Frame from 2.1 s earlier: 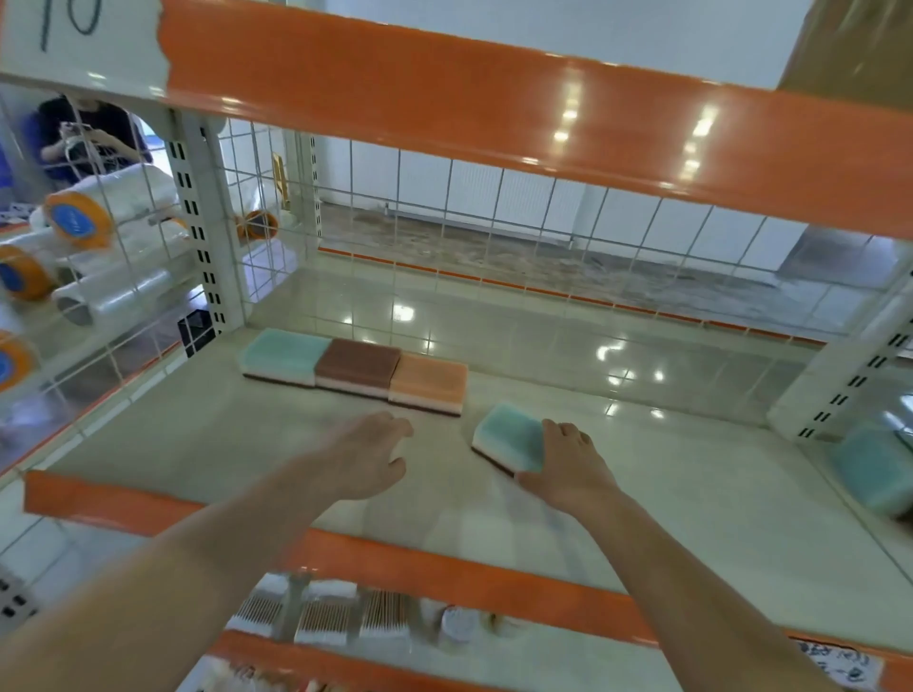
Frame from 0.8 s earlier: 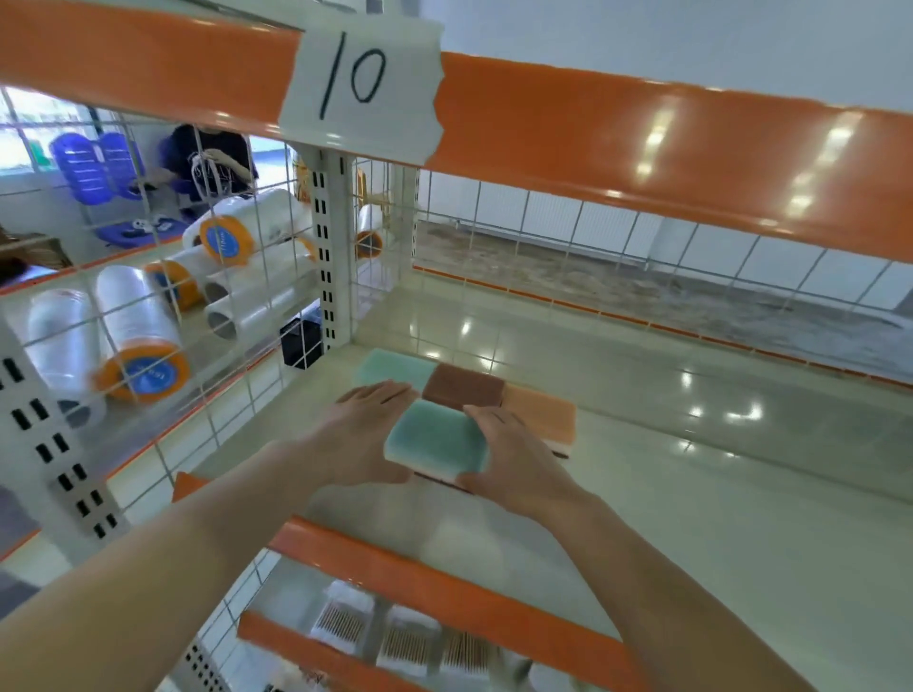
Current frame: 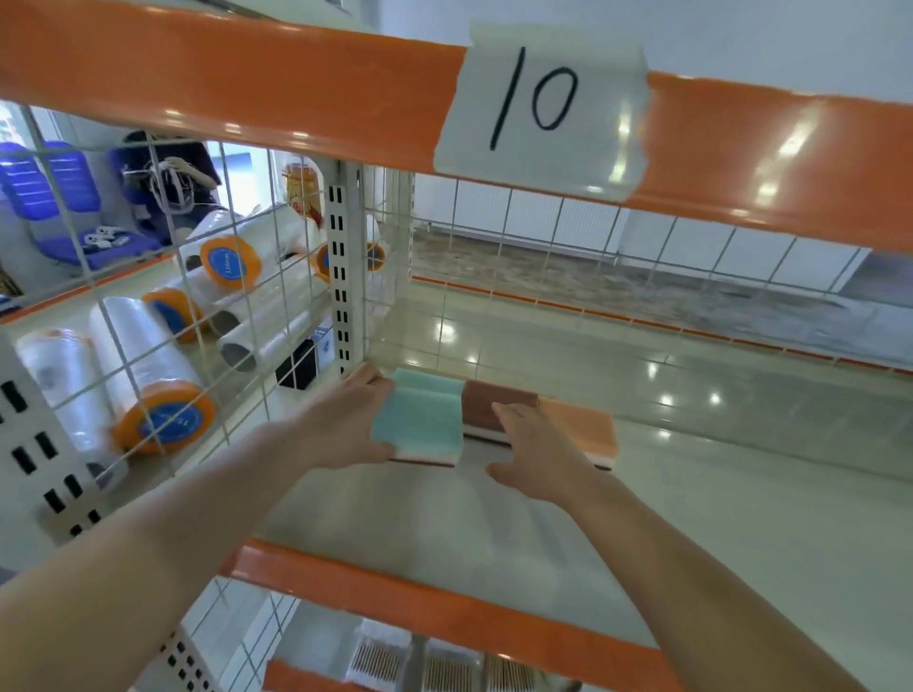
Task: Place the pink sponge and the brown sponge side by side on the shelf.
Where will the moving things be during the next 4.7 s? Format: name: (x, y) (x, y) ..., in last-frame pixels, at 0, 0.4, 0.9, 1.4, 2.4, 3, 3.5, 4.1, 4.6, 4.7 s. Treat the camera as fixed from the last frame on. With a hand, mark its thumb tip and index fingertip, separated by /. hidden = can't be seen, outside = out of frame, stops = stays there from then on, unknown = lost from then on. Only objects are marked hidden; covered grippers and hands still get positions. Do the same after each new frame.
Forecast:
light blue sponge: (419, 424) (418, 390) (428, 379) (428, 380) (433, 378) (428, 385) (428, 385) hidden hidden hidden
left hand: (402, 447)/(396, 387) (401, 409)/(394, 356) (408, 395)/(408, 349) (410, 391)/(411, 347) (450, 409)/(467, 355) (569, 481)/(582, 443) (743, 614)/(742, 572) outside outside outside
right hand: (483, 461)/(490, 391) (481, 449)/(494, 392) (476, 445)/(487, 392) (487, 438)/(487, 396) (509, 449)/(504, 409) (655, 540)/(643, 493) outside/(887, 656) outside outside outside

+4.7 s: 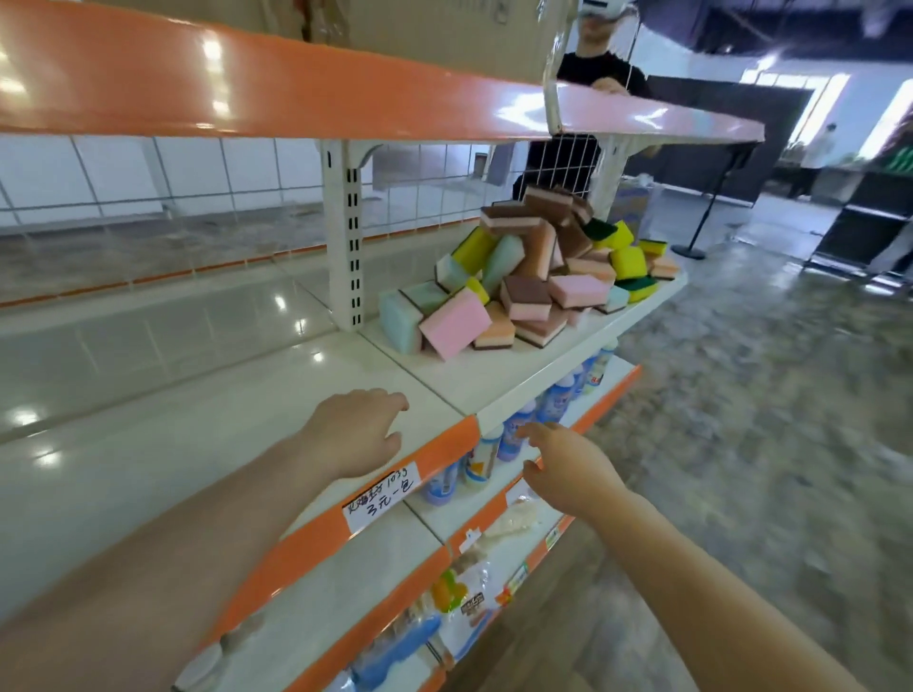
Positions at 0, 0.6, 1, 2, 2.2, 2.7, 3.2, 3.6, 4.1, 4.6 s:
pink sponge with brown pad: (455, 324) (455, 324) (465, 320) (464, 328) (466, 326) (472, 322) (474, 331) (445, 359) (372, 404) (296, 455)
pink sponge with brown pad: (525, 298) (525, 298) (525, 298) (525, 289) (525, 288) (525, 290) (534, 301) (519, 334) (456, 382) (400, 416)
left hand: (405, 420)/(411, 390) (432, 340)/(432, 316) (465, 321)/(455, 286) (476, 313)/(460, 291) (476, 312)/(461, 292) (480, 316)/(462, 293) (482, 335)/(464, 304) (450, 365)/(435, 329) (373, 416)/(354, 377) (305, 472)/(271, 427)
right hand: (525, 452)/(515, 420) (532, 376)/(526, 347) (543, 340)/(541, 318) (511, 297)/(533, 283) (510, 298)/(536, 279) (513, 306)/(542, 282) (526, 321)/(560, 276) (516, 370)/(542, 324) (457, 423)/(478, 365) (404, 463)/(417, 392)

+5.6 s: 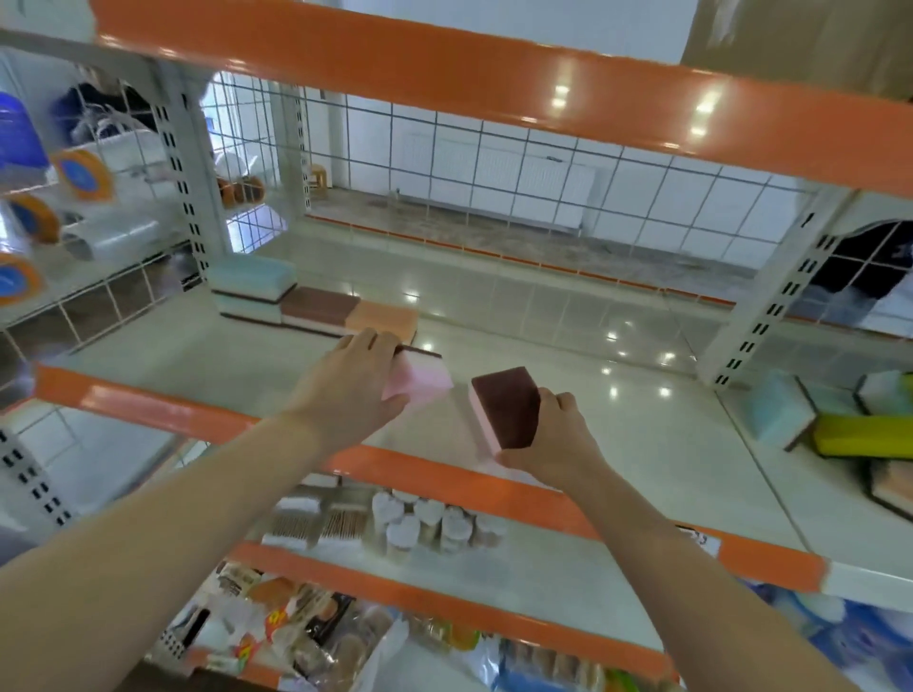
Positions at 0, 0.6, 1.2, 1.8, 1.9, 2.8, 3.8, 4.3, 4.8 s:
pink sponge with brown pad: (417, 377) (291, 326) (319, 327) (369, 309) (377, 312) (397, 293) (430, 304) (419, 298) (415, 298)
pink sponge with brown pad: (504, 410) (436, 381) (443, 382) (503, 385) (502, 382) (523, 381) stops
left hand: (407, 391)/(393, 350) (334, 341)/(315, 320) (365, 338)/(346, 316) (404, 334)/(395, 299) (413, 337)/(404, 304) (423, 319)/(409, 306) (396, 348)/(404, 317) (389, 349)/(400, 320) (390, 346)/(398, 324)
right hand: (494, 453)/(528, 395) (435, 417)/(470, 373) (450, 410)/(479, 370) (509, 410)/(542, 385) (506, 404)/(539, 377) (428, 367)/(459, 332) (474, 350)/(478, 331) (450, 349)/(457, 328) (446, 348)/(459, 316)

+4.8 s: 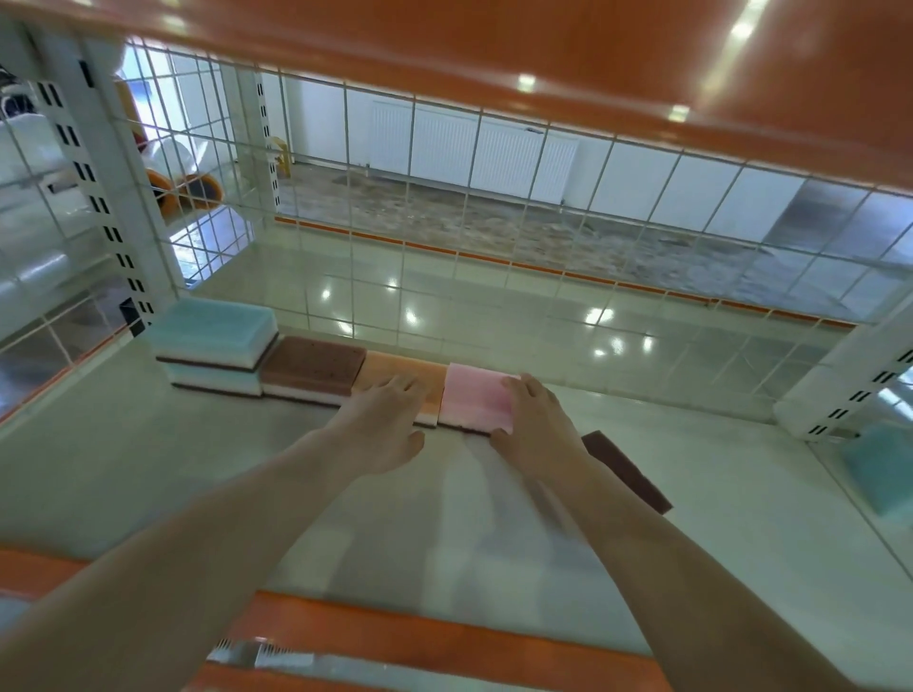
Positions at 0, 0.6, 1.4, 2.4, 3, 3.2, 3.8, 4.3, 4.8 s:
pink sponge with brown pad: (619, 477) (584, 487) (580, 496) (476, 494) (461, 474) (464, 479) (510, 452) (519, 396) (496, 368)
left hand: (419, 426)/(423, 388) (465, 447)/(482, 412) (471, 501)/(481, 430) (433, 494)/(441, 432) (440, 458)/(407, 421) (436, 451)/(412, 434) (444, 447)/(416, 411) (411, 442)/(407, 406) (415, 423)/(426, 372)
right hand: (494, 423)/(503, 373) (564, 471)/(584, 435) (585, 524)/(612, 466) (493, 541)/(506, 445) (494, 515)/(499, 405) (484, 519)/(493, 407) (545, 489)/(541, 401) (541, 436)/(554, 375) (511, 396)/(528, 338)

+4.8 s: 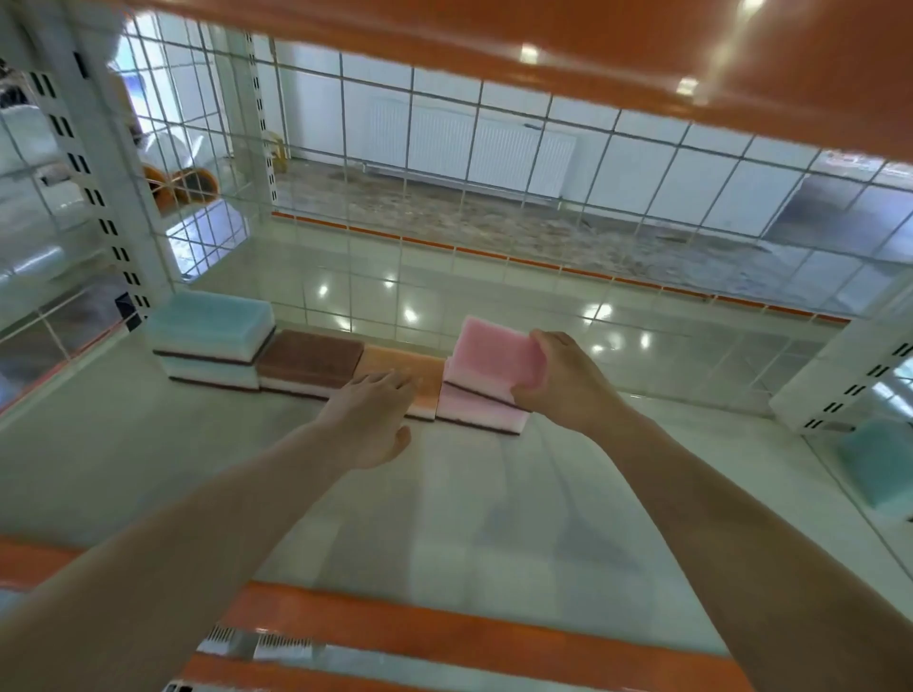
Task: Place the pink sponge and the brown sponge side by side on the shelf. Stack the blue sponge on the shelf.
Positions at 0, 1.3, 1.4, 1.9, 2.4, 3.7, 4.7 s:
left hand: (414, 415)/(425, 365) (411, 425)/(418, 385) (412, 425)/(416, 390) (406, 469)/(419, 417) (445, 533)/(462, 482) outside outside
right hand: (510, 389)/(527, 331) (508, 402)/(521, 337) (510, 405)/(526, 338) (529, 452)/(545, 383) (582, 546)/(588, 479) outside outside

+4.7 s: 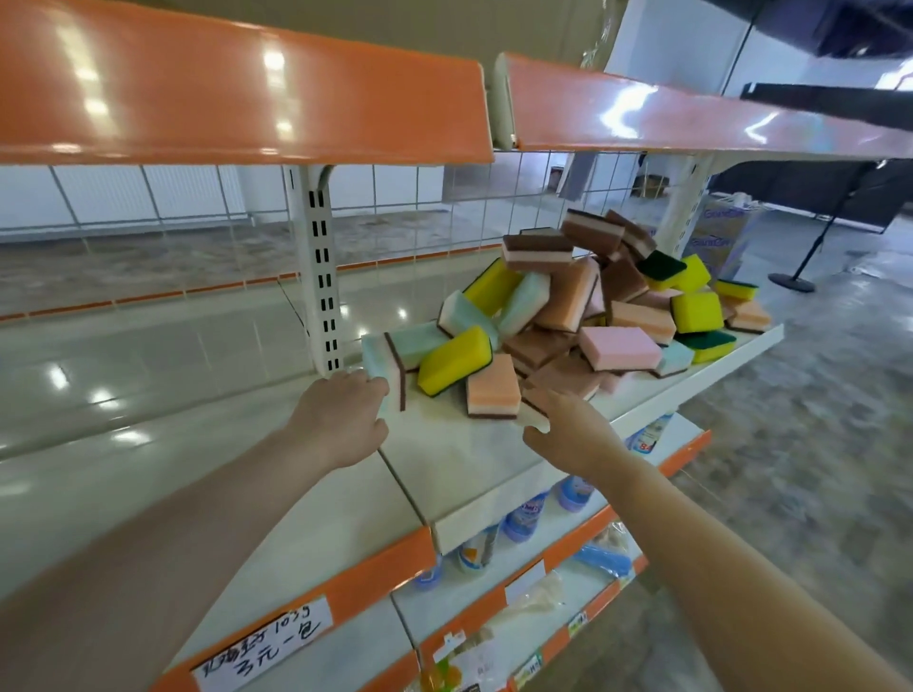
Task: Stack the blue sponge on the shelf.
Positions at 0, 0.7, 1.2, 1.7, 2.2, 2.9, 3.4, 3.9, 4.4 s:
light blue sponge: (382, 368) (378, 368) (379, 369) (380, 368) (379, 369) (358, 365) (314, 375) (244, 419) (82, 489)
light blue sponge: (465, 318) (465, 318) (459, 317) (453, 318) (453, 321) (447, 321) (393, 314) (331, 325) (222, 383)
left hand: (384, 407)/(384, 384) (411, 365)/(386, 340) (407, 359)/(368, 350) (414, 354)/(366, 347) (412, 357)/(367, 356) (384, 361)/(351, 358) (334, 383)/(297, 370) (262, 436)/(216, 416) (82, 518)/(8, 500)
right hand: (524, 423)/(523, 391) (497, 343)/(497, 317) (468, 323)/(473, 303) (443, 316)/(453, 291) (439, 320)/(451, 292) (430, 324)/(443, 287) (387, 328)/(383, 264) (335, 350)/(306, 286) (197, 414)/(161, 337)

